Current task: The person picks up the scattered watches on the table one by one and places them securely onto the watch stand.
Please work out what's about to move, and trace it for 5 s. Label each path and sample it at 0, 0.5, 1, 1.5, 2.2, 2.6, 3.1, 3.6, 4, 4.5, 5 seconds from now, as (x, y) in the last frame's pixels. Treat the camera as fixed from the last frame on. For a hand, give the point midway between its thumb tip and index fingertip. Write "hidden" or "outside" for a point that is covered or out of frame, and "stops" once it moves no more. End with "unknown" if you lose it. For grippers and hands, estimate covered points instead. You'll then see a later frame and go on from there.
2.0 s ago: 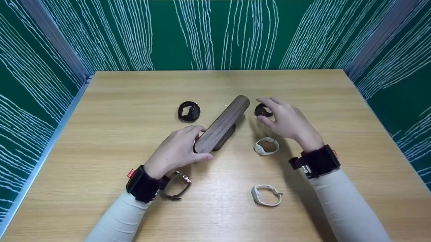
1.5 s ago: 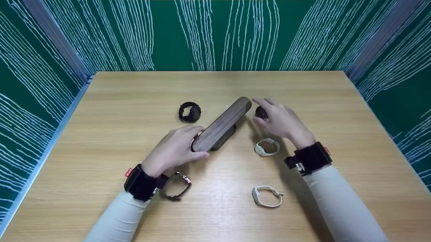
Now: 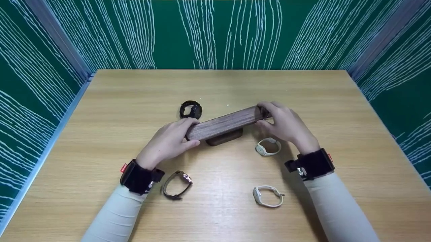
chunky black sports watch: (191, 110) (191, 110) (191, 110) (191, 110) (191, 110) (191, 110) (191, 110) (191, 110) (191, 110) (190, 114) (182, 110)
left hand: (208, 131) (207, 126) (206, 124) (205, 124) (203, 125) (204, 125) (195, 113) (197, 114) (198, 117) (195, 120) (188, 115)
right hand: (267, 112) (268, 117) (271, 121) (272, 125) (271, 128) (271, 129) (270, 117) (268, 110) stops

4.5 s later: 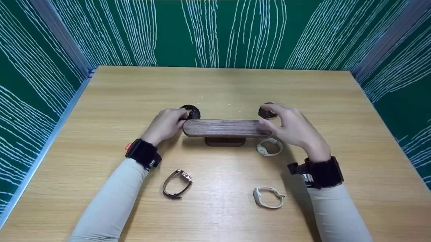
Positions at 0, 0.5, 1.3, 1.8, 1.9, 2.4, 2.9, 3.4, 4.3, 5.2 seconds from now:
chunky black sports watch: (191, 113) (183, 109) (204, 109) (224, 124) (225, 124) (227, 127) (227, 126) (237, 116) (266, 107) (268, 116)
left hand: (196, 119) (189, 114) (206, 111) (226, 124) (227, 125) (230, 127) (228, 124) (221, 118) (206, 118) (206, 121)
right hand: (269, 112) (268, 112) (258, 113) (246, 123) (245, 124) (244, 127) (245, 128) (256, 120) (282, 116) (288, 127)

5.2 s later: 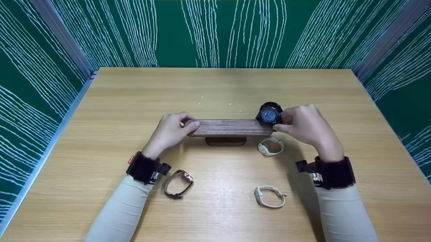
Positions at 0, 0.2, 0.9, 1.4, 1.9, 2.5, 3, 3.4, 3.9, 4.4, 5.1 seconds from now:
chunky black sports watch: (269, 116) (269, 117) (269, 122) (268, 122) (267, 123) (263, 123) (261, 124) (260, 124) (260, 125) (258, 125) (255, 124)
right hand: (288, 127) (288, 128) (286, 133) (284, 135) (281, 137) (277, 136) (274, 137) (275, 137) (274, 137) (273, 138) (268, 138)

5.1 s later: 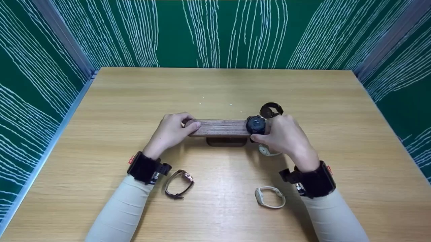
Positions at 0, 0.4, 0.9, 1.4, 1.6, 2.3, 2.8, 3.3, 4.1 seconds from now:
chunky black sports watch: (256, 125) (253, 125) (251, 125) (250, 125) (249, 126) (247, 126) (246, 126) (244, 126) (242, 126)
right hand: (269, 139) (266, 139) (264, 139) (262, 138) (260, 137) (259, 139) (257, 138) (256, 138) (253, 138)

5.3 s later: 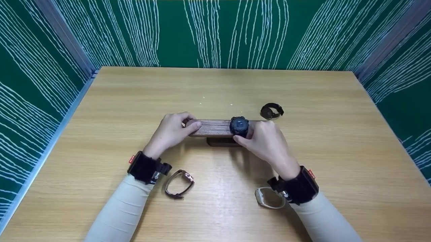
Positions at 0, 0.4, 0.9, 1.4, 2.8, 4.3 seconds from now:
left hand: (208, 121) (208, 122) (208, 121) (208, 122) (208, 120) (221, 127)
right hand: (250, 138) (249, 139) (248, 139) (249, 139) (259, 133) (279, 141)

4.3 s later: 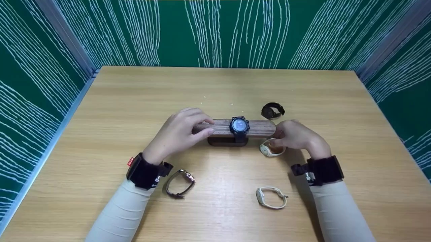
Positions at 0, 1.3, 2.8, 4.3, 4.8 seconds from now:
white round-faced watch: (273, 148) (279, 152) (237, 134) (228, 138) (231, 134)
left hand: (222, 126) (220, 126) (240, 138) (239, 138) (235, 135)
right hand: (280, 141) (285, 144) (250, 127) (241, 136) (245, 131)

